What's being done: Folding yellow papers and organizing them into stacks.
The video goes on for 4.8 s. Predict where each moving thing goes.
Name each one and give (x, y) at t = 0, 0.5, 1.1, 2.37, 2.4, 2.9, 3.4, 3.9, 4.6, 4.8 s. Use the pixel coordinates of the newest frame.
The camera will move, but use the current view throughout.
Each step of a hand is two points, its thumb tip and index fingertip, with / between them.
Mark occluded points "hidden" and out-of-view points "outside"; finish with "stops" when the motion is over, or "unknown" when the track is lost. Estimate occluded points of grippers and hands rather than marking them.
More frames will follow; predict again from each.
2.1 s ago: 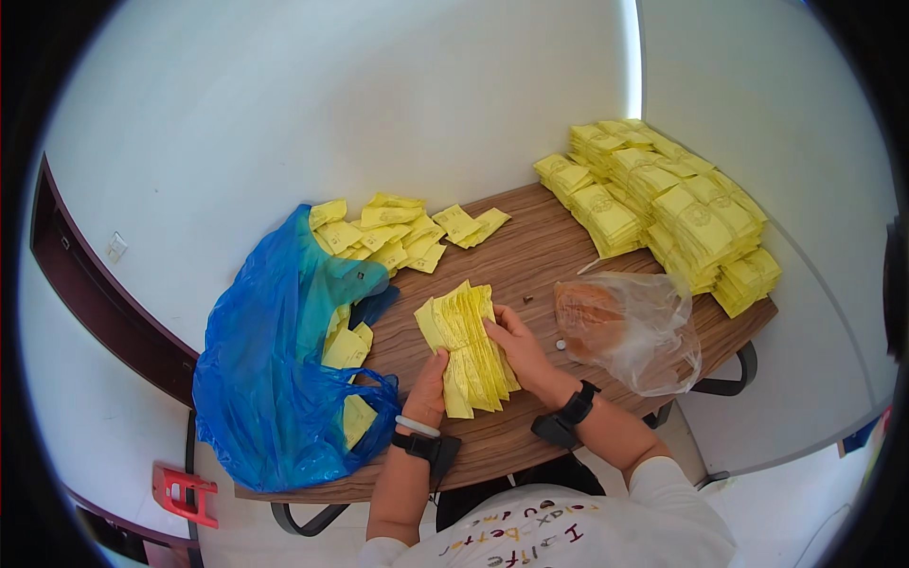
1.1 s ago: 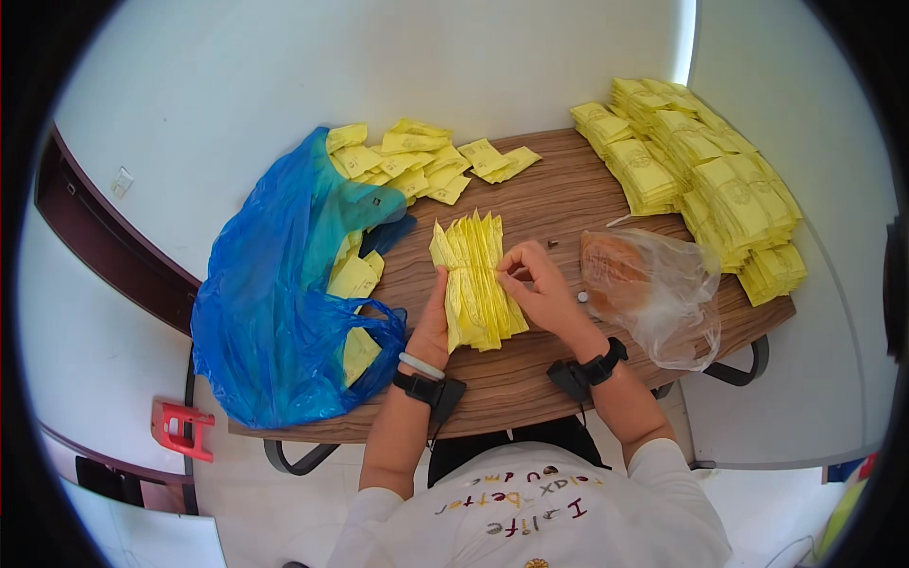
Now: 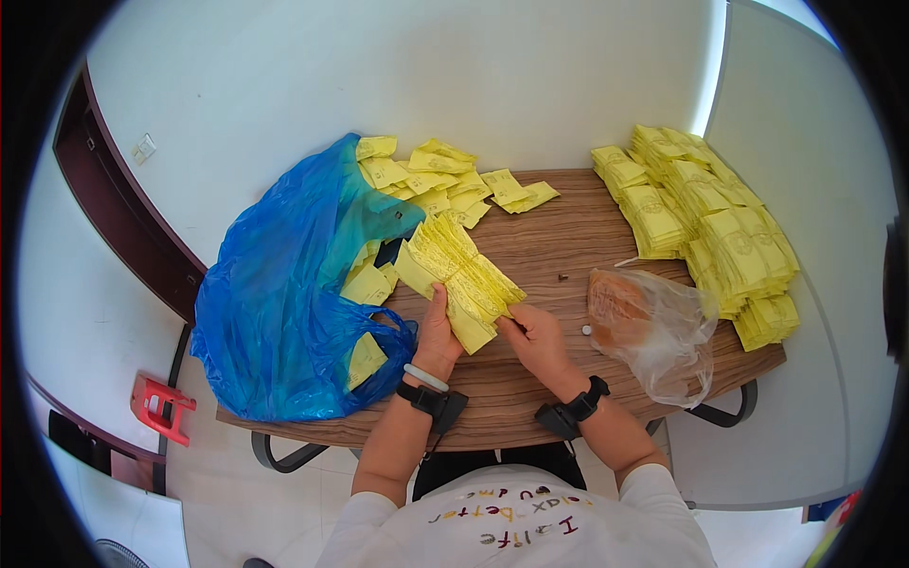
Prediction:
banded bundle of yellow papers: (456, 280) (456, 280) (483, 301) (502, 296) (506, 297) (512, 310) stops
left hand: (434, 282)/(458, 269) (426, 280)/(454, 268) (436, 290)/(479, 279) (509, 315)/(488, 277) (513, 322)/(488, 274) (520, 349)/(502, 287) (516, 346)/(496, 287) stops
right hand: (500, 321)/(508, 321) (507, 325)/(509, 323) (519, 304)/(520, 295) (521, 301)/(527, 267) (525, 300)/(529, 266) (562, 289)/(534, 255) (538, 294)/(545, 296) (532, 308)/(537, 300) (540, 295)/(538, 288) (538, 299)/(532, 293)

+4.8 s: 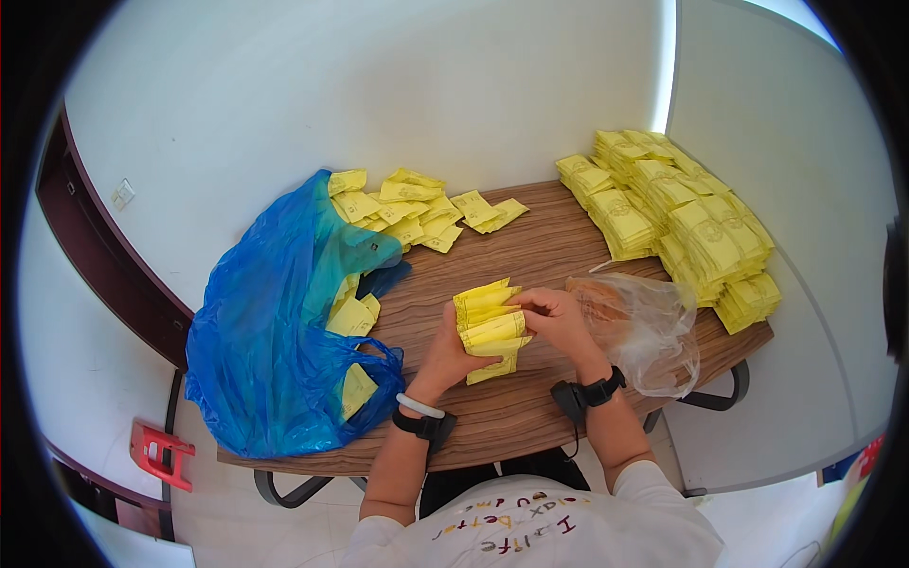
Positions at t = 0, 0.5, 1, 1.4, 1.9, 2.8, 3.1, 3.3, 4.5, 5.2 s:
banded bundle of yellow papers: (490, 327) (486, 321) (492, 324) (499, 328) (501, 321) (548, 206) (582, 167) (593, 152) stops
left hand: (502, 357)/(475, 304) (501, 355)/(473, 302) (514, 353)/(479, 304) (513, 356)/(484, 306) (505, 360)/(491, 306) (541, 192)/(550, 199) (578, 156)/(587, 163) (585, 140)/(589, 147) (606, 180)/(569, 155) (552, 180)/(547, 166)
right hand: (517, 314)/(510, 309) (529, 293)/(525, 277) (544, 284)/(499, 269) (552, 283)/(507, 265) (549, 281)/(506, 264) (576, 398)/(574, 394) (583, 397)/(579, 393) (584, 399)/(578, 396) (583, 405)/(575, 399) (585, 395)/(579, 389)

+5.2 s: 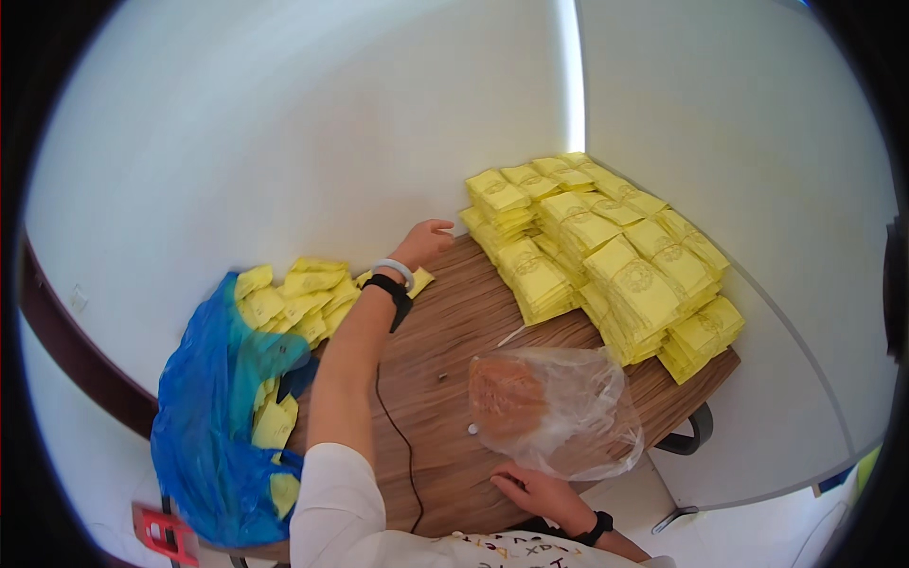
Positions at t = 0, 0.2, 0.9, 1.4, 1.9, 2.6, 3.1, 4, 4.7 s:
yellow printed paper packet: (284, 491) (284, 491) (284, 491) (284, 491) (280, 486) (274, 479) (285, 426) (353, 421) (328, 434)
yellow printed paper packet: hidden hidden (278, 420) (289, 408) (342, 449) (343, 450) (374, 428) (307, 461) (307, 461)
left hand: (451, 242)/(448, 224) (378, 290)/(380, 272) (280, 441)/(264, 426) (299, 423)/(281, 411) (339, 399)/(331, 383) (289, 478)/(281, 457) (291, 385)/(294, 377) (355, 417)/(356, 408) (304, 403)/(309, 400)
right hand: (498, 484)/(496, 475) (498, 486)/(497, 477) (499, 478)/(501, 474) (455, 513)/(455, 503) (392, 472)/(397, 465) (387, 455)/(374, 409) (406, 421)/(405, 383) (401, 381)/(401, 386) (387, 400)/(393, 403)

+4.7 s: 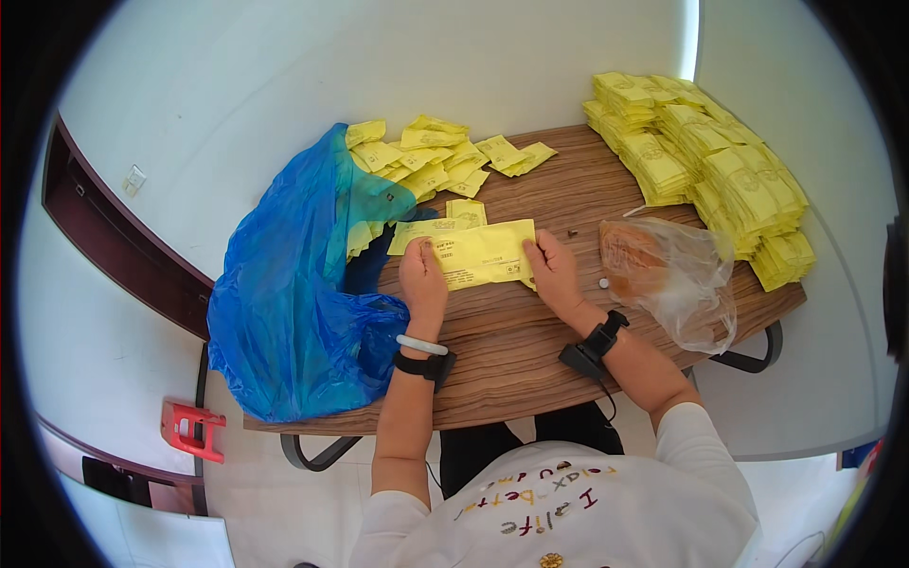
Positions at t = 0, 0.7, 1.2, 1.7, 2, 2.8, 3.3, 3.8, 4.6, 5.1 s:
yellow printed paper packet: (481, 254) (489, 262) (488, 263) (490, 269) (482, 293) (494, 338) (499, 339) (490, 336) stops
left hand: (429, 241)/(431, 242) (429, 240)/(436, 255) (429, 242)/(435, 260) (430, 243)/(436, 261) (438, 265)/(441, 282) (453, 362)/(457, 355) (509, 347)/(517, 308) (500, 346)/(492, 301) (464, 327)/(446, 282) (500, 361)/(484, 303)
right hand: (524, 244)/(526, 250) (532, 235)/(534, 245) (534, 232)/(534, 242) (526, 236)/(532, 248) (515, 264)/(528, 274) (553, 335)/(544, 331) (534, 348)/(523, 326) (494, 343)/(490, 294) (507, 334)/(508, 288) (504, 354)/(496, 305)

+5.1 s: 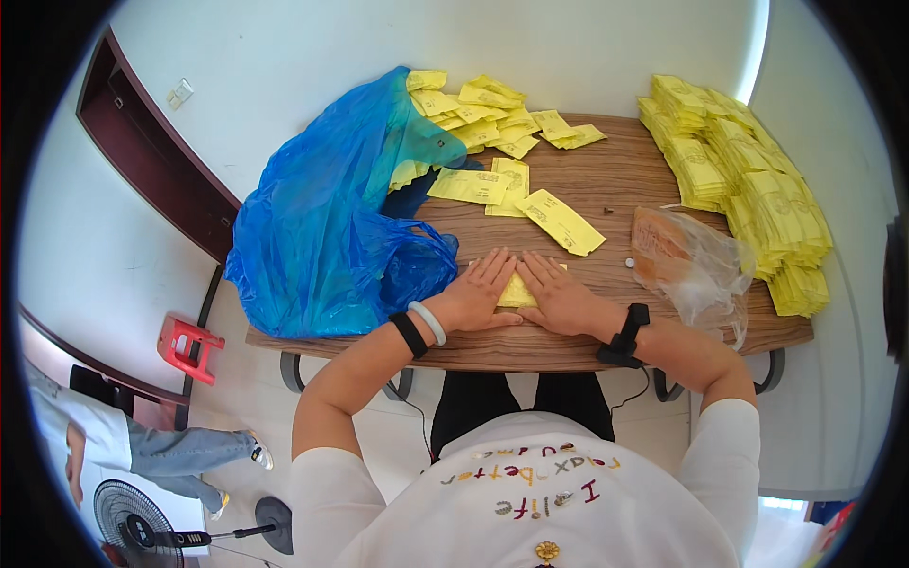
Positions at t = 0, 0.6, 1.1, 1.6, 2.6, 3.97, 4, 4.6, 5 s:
left hand: (516, 319)/(511, 260) (512, 318)/(508, 263) (507, 273)/(492, 266) (491, 300)/(470, 287) (534, 291)/(514, 282) (493, 276)/(479, 259) (499, 277)/(486, 258) (488, 278)/(477, 266) (468, 279)/(471, 279)
right hand: (521, 313)/(522, 265) (551, 319)/(555, 270) (530, 291)/(542, 284) (536, 310)/(559, 302) (540, 304)/(555, 293) (549, 285)/(561, 271) (549, 287)/(559, 269) (550, 292)/(556, 262) (569, 285)/(568, 279)

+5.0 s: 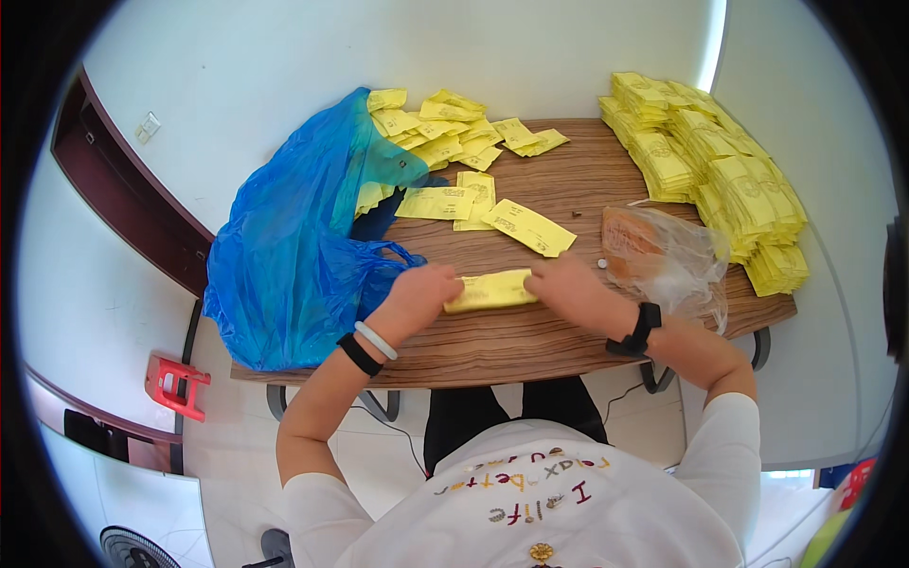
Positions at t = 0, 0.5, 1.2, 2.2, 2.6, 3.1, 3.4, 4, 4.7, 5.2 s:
yellow printed paper packet: (493, 290) (499, 295) (503, 299) (504, 299) (507, 297) (511, 296) (507, 307) (504, 294) (505, 295) (515, 294)
left hand: (442, 294)/(444, 294) (496, 307)/(496, 265) (502, 344)/(489, 277) (515, 359)/(505, 284) (491, 344)/(481, 282) (476, 316)/(482, 280) (464, 313)/(469, 295) (463, 283)/(469, 271) (455, 284)/(458, 257) (508, 322)/(509, 274)
right hand: (544, 290)/(541, 285) (512, 288)/(505, 269) (509, 337)/(514, 281) (510, 341)/(515, 285) unknown

